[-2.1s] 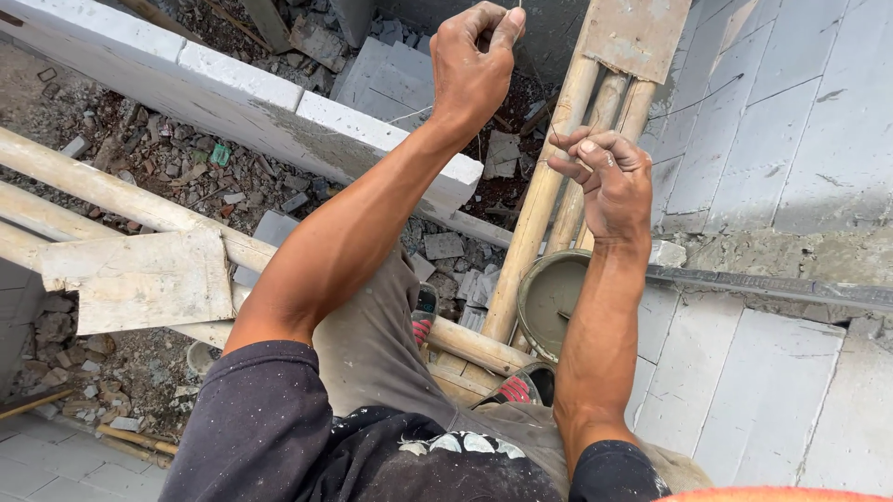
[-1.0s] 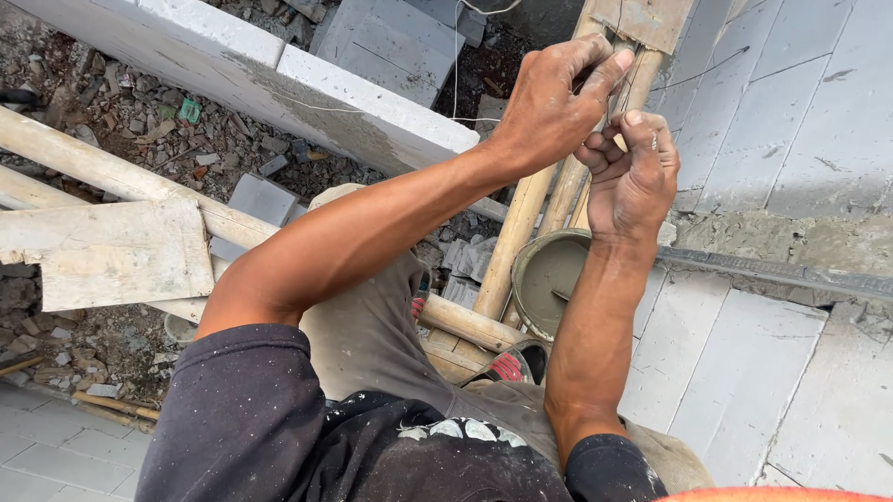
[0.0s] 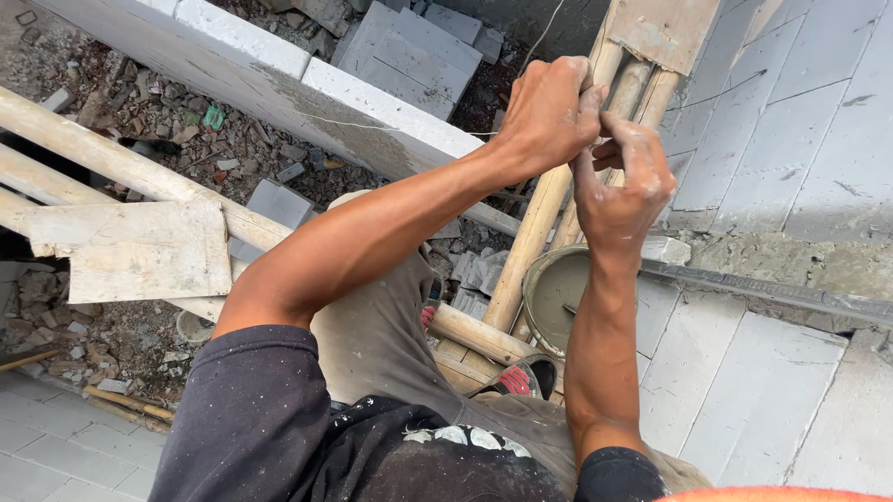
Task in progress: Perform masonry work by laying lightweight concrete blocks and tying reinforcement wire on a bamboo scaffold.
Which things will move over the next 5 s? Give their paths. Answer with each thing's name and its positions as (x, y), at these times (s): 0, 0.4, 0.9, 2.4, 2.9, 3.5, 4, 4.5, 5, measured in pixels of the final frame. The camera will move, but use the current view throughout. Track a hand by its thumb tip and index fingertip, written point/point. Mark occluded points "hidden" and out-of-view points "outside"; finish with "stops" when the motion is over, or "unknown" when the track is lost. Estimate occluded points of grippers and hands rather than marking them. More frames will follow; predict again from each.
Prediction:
thin white string: (486, 134) (463, 122) (472, 110) (538, 25) (661, 21) (668, 152) (621, 154) (632, 177) (521, 219)
left hand: (606, 88)/(582, 111) (578, 91)/(560, 78) (579, 69)/(563, 61) (645, 36)/(636, 56) (641, 87)/(627, 119) (579, 123)/(558, 141) (622, 166)/(603, 173) (735, 210)/(806, 183) (722, 314)/(746, 303)
right hand: (593, 131)/(609, 125) (586, 128)/(579, 133) (601, 99)/(589, 90) (642, 78)/(644, 82) (677, 50)/(703, 4) (812, 122)/(826, 123) (647, 160)/(655, 124) (820, 431)/(834, 432) (722, 329)/(719, 326)

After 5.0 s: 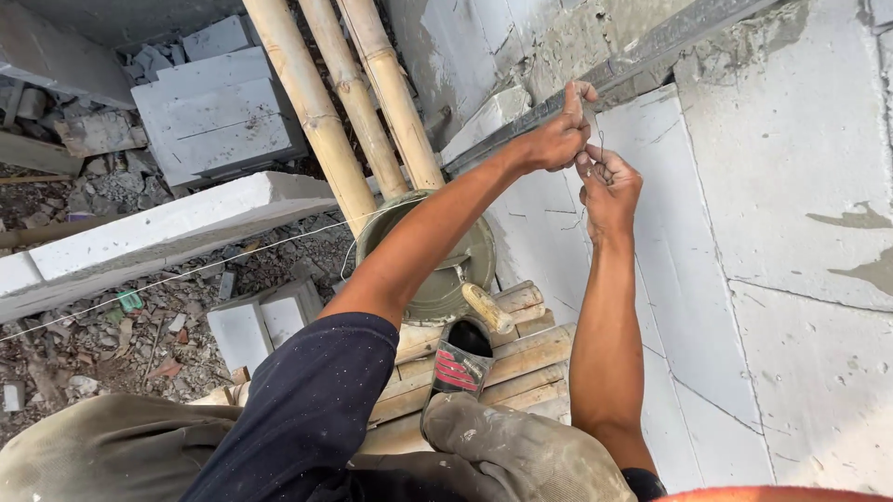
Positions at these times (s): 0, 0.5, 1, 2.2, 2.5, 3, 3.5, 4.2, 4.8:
thin white string: (328, 227) (404, 161) (434, 141) (437, 156) (450, 147) (509, 107) (256, 54) (43, 190) (63, 200)
short dark tie wire: (601, 142) (594, 128) (576, 135) (560, 124) (561, 115) (535, 98) outside hidden hidden
left hand: (581, 132)/(593, 100) (528, 141)/(525, 133) (537, 109)/(534, 109) (540, 118)/(540, 110) (550, 115)/(546, 112) (498, 106)/(491, 110) (227, 58)/(250, 78) outside/(18, 216) (8, 219)/(30, 224)
right hand: (580, 155)/(582, 150) (593, 134)/(596, 144) (579, 144)/(587, 145) (553, 119)/(553, 121) (557, 114)/(558, 113) (522, 108)/(525, 110) outside (259, 208)/(251, 189) (228, 206)/(224, 180)

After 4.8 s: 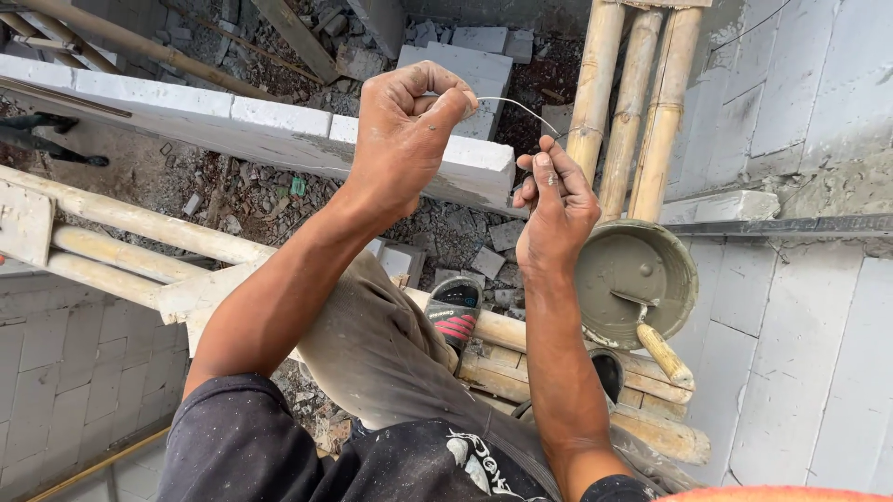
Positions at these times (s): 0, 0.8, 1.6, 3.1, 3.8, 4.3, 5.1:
thin white string: (505, 100) (537, 142) (540, 119) (545, 134) (559, 140) (553, 127) (501, 159)
short dark tie wire: hidden hidden (580, 137) hidden hidden (674, 34) (570, 115)
left hand: (467, 94)/(471, 104) (535, 149)/(534, 152) (532, 136)/(549, 133) (539, 155)/(554, 145) (529, 143)/(521, 137) (523, 124)/(524, 146) (543, 129)/(555, 139)
right hand: (541, 159)/(543, 139) (547, 137)/(542, 144) (578, 149)/(548, 150) (552, 167)/(535, 192) (620, 105)/(630, 111) (629, 58)/(634, 89) (552, 113)/(549, 113)

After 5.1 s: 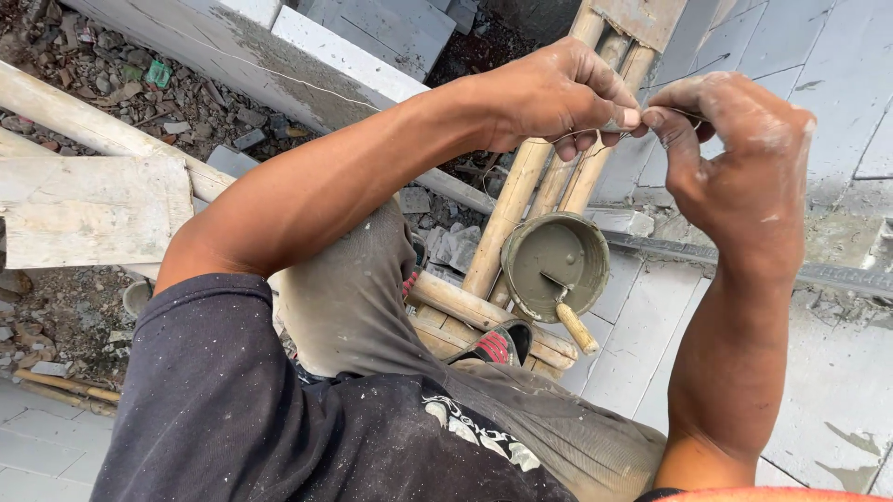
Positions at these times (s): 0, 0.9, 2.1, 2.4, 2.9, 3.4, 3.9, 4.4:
thin white string: (579, 132) (602, 127) (639, 101) (654, 93) (634, 104) (611, 81) (590, 121) (599, 126)
left hand: (633, 117)/(632, 131) (638, 93)/(626, 105) (634, 82)/(615, 85) (634, 76)/(618, 80) (627, 81)/(611, 86) (592, 65)/(583, 89) (611, 112)/(603, 116) (613, 113)/(600, 123)
right hand: (662, 106)/(665, 105) (642, 96)/(643, 94) (696, 99)/(684, 99) (700, 110)/(686, 119) (717, 68)/(723, 80) (637, 96)/(637, 93) (633, 96)/(636, 101) (617, 110)/(622, 105)

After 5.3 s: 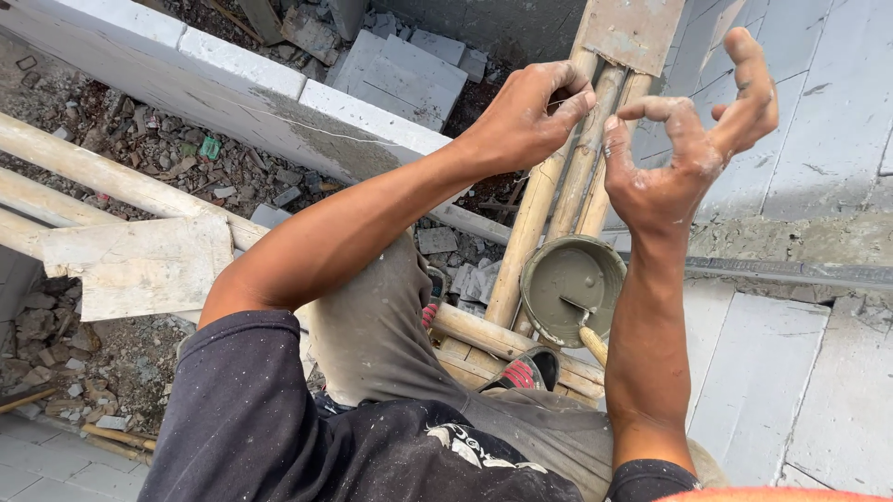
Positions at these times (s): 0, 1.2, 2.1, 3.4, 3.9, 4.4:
thin white string: (565, 100) (603, 111) (588, 143) (588, 113) (587, 122) (568, 133)
short dark tie wire: hidden hidden (631, 142) (636, 119) (613, 127) (594, 134)
left hand: (596, 99)/(587, 100) (589, 102)/(575, 105) (590, 150)/(583, 151) (594, 108)/(585, 108) (593, 106)/(583, 115) (573, 108)/(560, 113)
right hand: (613, 121)/(623, 121) (619, 114)/(615, 130) (591, 137)/(597, 136) (602, 114)/(611, 115) (610, 123)/(608, 131) (617, 141)/(596, 143)

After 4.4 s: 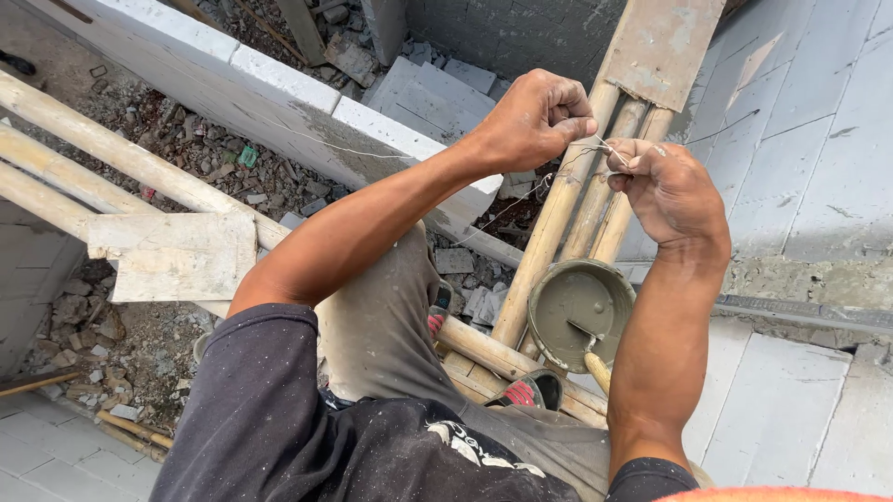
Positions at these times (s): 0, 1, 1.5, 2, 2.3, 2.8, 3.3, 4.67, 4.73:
thin white string: (589, 148) (509, 105) (342, 157) outside (32, 333) outside (198, 165) hidden hidden
short dark tie wire: (614, 151) (546, 117) (269, 176) (142, 204) (45, 224) outside outside hidden hidden
black steel pincers: hidden hidden hidden hidden hidden hidden outside (165, 178) (150, 177)
left hand: (595, 124)/(583, 128) (503, 80)/(499, 75) (229, 185)/(237, 203) outside/(8, 350) outside/(14, 318) outside outside unknown
right hand: (636, 159)/(616, 159) (581, 129)/(583, 134) (400, 141)/(419, 157) outside/(7, 321) (26, 277)/(72, 282) outside/(12, 203) (426, 103)/(455, 103) (239, 196)/(243, 190) (234, 193)/(236, 190)

